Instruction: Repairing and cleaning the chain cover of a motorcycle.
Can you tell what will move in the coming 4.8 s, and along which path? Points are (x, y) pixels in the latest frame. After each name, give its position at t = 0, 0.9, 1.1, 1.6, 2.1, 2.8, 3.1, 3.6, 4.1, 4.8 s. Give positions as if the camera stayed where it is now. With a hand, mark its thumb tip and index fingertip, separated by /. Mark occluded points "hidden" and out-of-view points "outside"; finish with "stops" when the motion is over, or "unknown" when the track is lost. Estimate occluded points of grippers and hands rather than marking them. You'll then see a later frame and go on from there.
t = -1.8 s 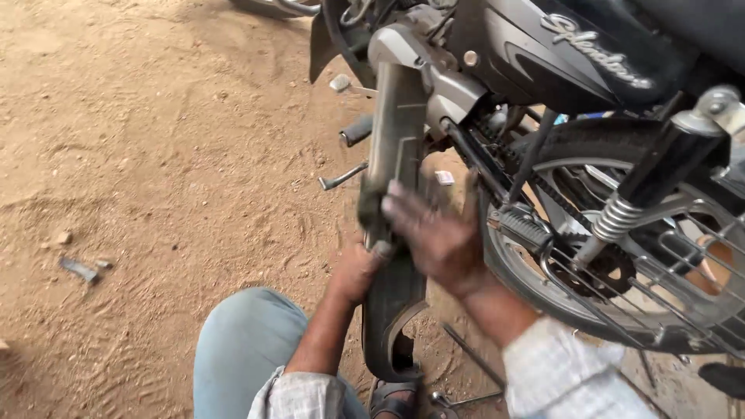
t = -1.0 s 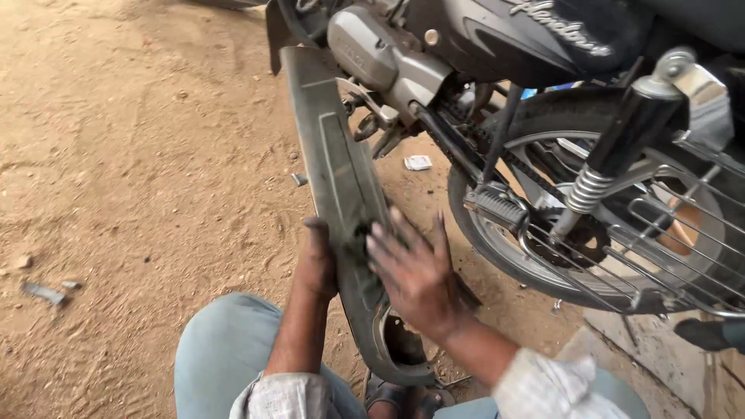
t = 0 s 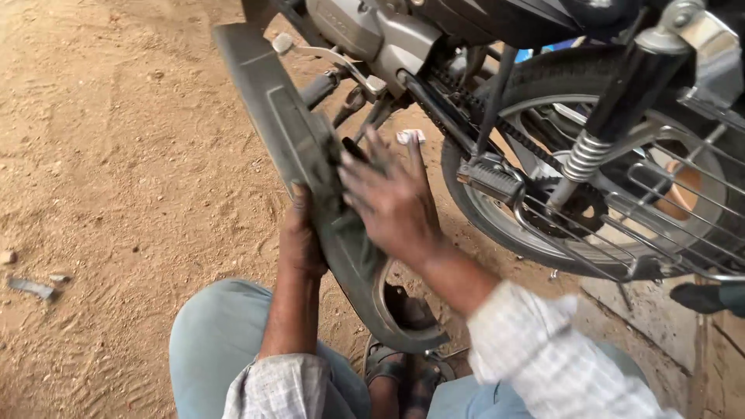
grey chain cover half: (320, 192) (252, 166) (264, 172) (283, 201) (298, 194) (338, 228) (358, 232) (392, 212) (347, 223) (353, 232)
dark green rag: (335, 180) (463, 246) (446, 256) (443, 256) (323, 185) (340, 184) (340, 72) outside (343, 57) (353, 93)
left hand: (293, 186)/(331, 173) (210, 182)/(259, 144) (216, 179)/(257, 147) (253, 193)/(306, 174) (276, 196)/(326, 167) (304, 203)/(343, 185) (302, 208)/(356, 195) (333, 221)/(404, 209) (287, 203)/(345, 185) (287, 213)/(363, 180)
right hand: (352, 193)/(346, 175) (500, 232)/(477, 225) (471, 253)/(444, 243) (467, 252)/(448, 239) (334, 258)/(334, 189) (336, 248)/(357, 172) (321, 158)/(353, 85) (372, 41)/outside (367, 187)/(382, 150) (361, 84)/(369, 78)

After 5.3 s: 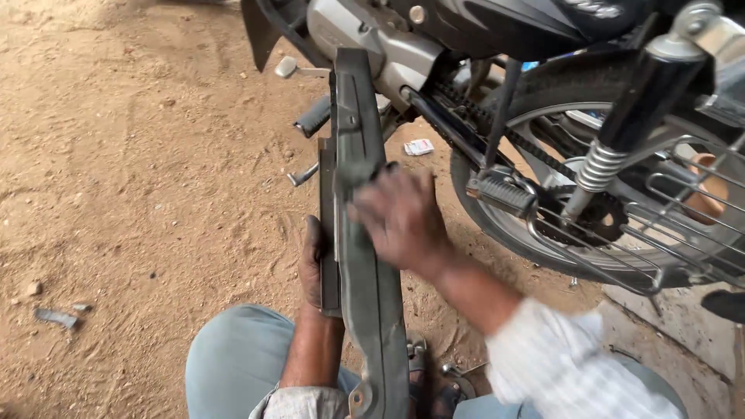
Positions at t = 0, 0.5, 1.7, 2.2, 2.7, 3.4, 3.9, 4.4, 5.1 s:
grey chain cover half: (363, 244) (353, 237) (362, 215) (317, 228) (216, 249) (311, 217) (306, 220) (319, 225) (303, 215)
dark green rag: (361, 184) (369, 185) (413, 266) (412, 330) (335, 327) (415, 307) (432, 329) (458, 295) (452, 295)
left hand: (307, 217)/(356, 203) (306, 231)/(337, 235) (325, 205)/(369, 198) (261, 196)/(308, 178) (177, 230)/(213, 198) (280, 190)/(295, 180) (258, 205)/(287, 184) (249, 213)/(297, 186) (255, 212)/(294, 198)
right hand: (353, 210)/(364, 207) (346, 221)/(358, 204) (410, 256)/(411, 255) (411, 312)/(411, 303) (338, 312)/(324, 285) (428, 330)/(407, 299) (455, 286)/(430, 284) (469, 279)/(453, 279) (438, 306)/(450, 276)

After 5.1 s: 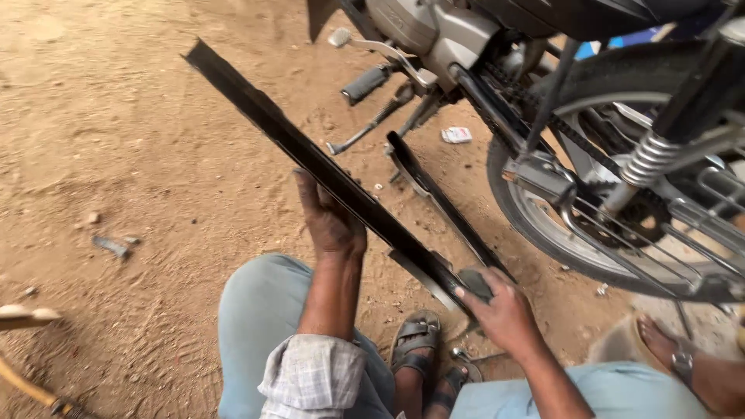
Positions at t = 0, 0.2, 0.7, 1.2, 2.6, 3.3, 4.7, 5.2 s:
grey chain cover half: (338, 186) (337, 172) (350, 208) (376, 204) (435, 205) (440, 193) (379, 186) (366, 179)
dark green rag: (475, 285) (490, 290) (519, 281) (485, 276) (544, 63) (595, 41) (465, 241) (424, 255)
left hand: (293, 178)/(330, 170) (309, 167)/(335, 160) (318, 187)/(339, 190) (358, 182)/(373, 184) (425, 215)/(413, 204) (432, 222)/(402, 205) (379, 181)/(375, 180) (332, 179)/(373, 168)
right hand: (460, 295)/(474, 268) (472, 282)/(476, 266) (527, 247)/(514, 244) (497, 262)/(488, 241) (508, 82)/(522, 55) (663, 13)/(621, 1) (437, 242)/(443, 206) (450, 246)/(449, 217)

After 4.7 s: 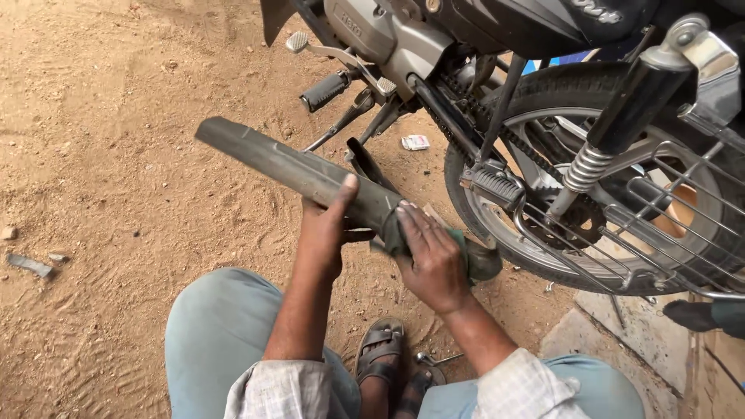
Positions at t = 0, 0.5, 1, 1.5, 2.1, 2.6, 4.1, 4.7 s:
grey chain cover half: (340, 189) (325, 181) (353, 196) (341, 207) (351, 208) (296, 196) (285, 160) (269, 196)
dark green rag: (425, 242) (386, 257) (371, 279) (363, 238) (328, 143) (380, 332) (439, 301) (481, 275)
left hand: (340, 184)/(336, 181) (291, 182)/(333, 169) (312, 183)/(356, 181) (316, 189)/(362, 188) (337, 208)/(345, 174) (254, 175)/(307, 181) (197, 177)/(258, 150) (227, 184)/(251, 174)
right hand: (398, 243)/(404, 208) (411, 248)/(410, 220) (374, 298)/(367, 252) (363, 231)/(372, 173) (324, 182)/(326, 121) (387, 350)/(369, 305) (449, 262)/(434, 254) (490, 246)/(480, 244)

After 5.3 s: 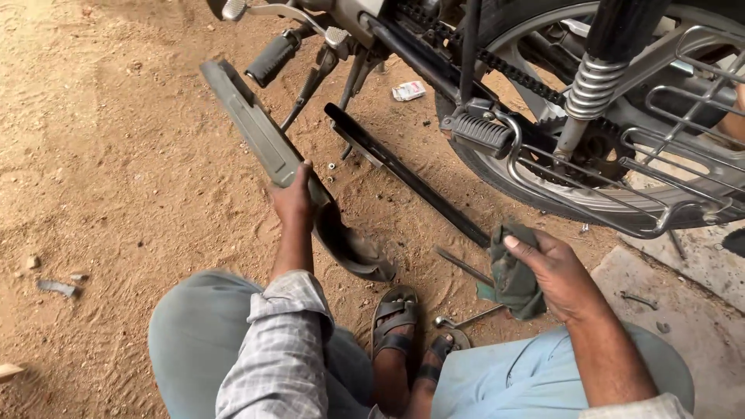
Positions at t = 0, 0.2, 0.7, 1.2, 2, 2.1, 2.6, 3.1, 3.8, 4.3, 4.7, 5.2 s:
grey chain cover half: (289, 175) (306, 167) (312, 145) (294, 192) stops
grey chain cover half with black plug: (407, 177) (407, 177) (407, 177) (407, 156) (419, 205) (415, 209) (433, 181) (350, 182) (338, 164) (336, 160) (323, 165) (378, 167)
dark green rag: (514, 274) (517, 273) (516, 265) (577, 284) (518, 319) (509, 325) (457, 356) (524, 262) (384, 203) (412, 195) (485, 200) (355, 190)
left hand: (309, 162)/(275, 177) (315, 158)/(289, 163) (329, 160)/(277, 162) (424, 166)/(399, 183) (400, 190)/(406, 192) (397, 192)/(403, 191) (351, 150)/(418, 151) (284, 148)/(313, 127) (319, 145)/(338, 143) (315, 148)/(325, 149) (332, 155)/(307, 135) (399, 208)/(361, 172)
right hand: (511, 240)/(500, 237) (513, 242)/(500, 241) (511, 238)/(499, 241) (529, 292)/(531, 286) (485, 231)/(475, 244) (470, 243)/(460, 261) (496, 269)/(466, 294) (538, 248)/(531, 237) (383, 225)/(345, 201) (399, 223)/(347, 211) (489, 218)/(489, 181) (385, 193)/(352, 179)

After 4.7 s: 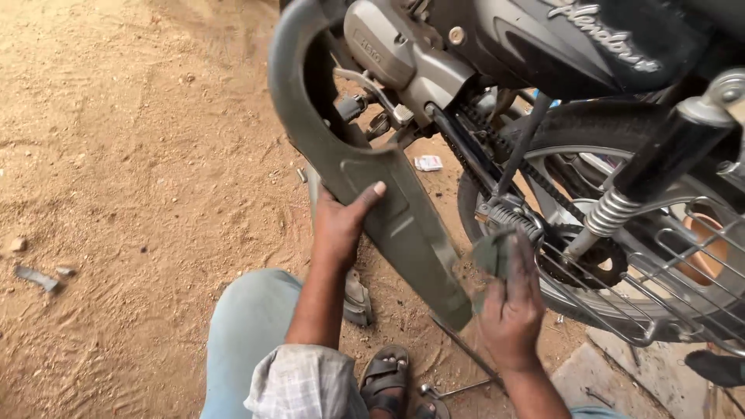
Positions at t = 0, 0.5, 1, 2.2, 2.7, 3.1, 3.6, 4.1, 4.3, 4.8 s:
grey chain cover half with black plug: (367, 192) (416, 204) (501, 211) (509, 236) (569, 218) (593, 204) (407, 183) (406, 249) (369, 253) (361, 261)
dark green rag: (495, 254) (397, 220) (459, 231) (604, 195) (715, 162) (678, 181) (519, 309) (396, 135) (346, 189) (356, 211)
left hand: (376, 186)/(352, 163) (417, 245)/(393, 206) (456, 272)/(444, 232) (452, 269)/(462, 221) (439, 247)/(451, 205) (449, 246)/(445, 202) (357, 192)/(368, 174) (342, 200)/(392, 189) (333, 202)/(370, 189) (346, 203)/(362, 188)
right hand: (493, 271)/(503, 239) (420, 228)/(400, 210) (480, 216)/(457, 206) (602, 193)/(603, 164) (733, 176)/outside (676, 186)/(700, 146) (545, 283)/(541, 261) (405, 144)/(414, 114) (358, 214)/(350, 177) (364, 241)/(357, 204)

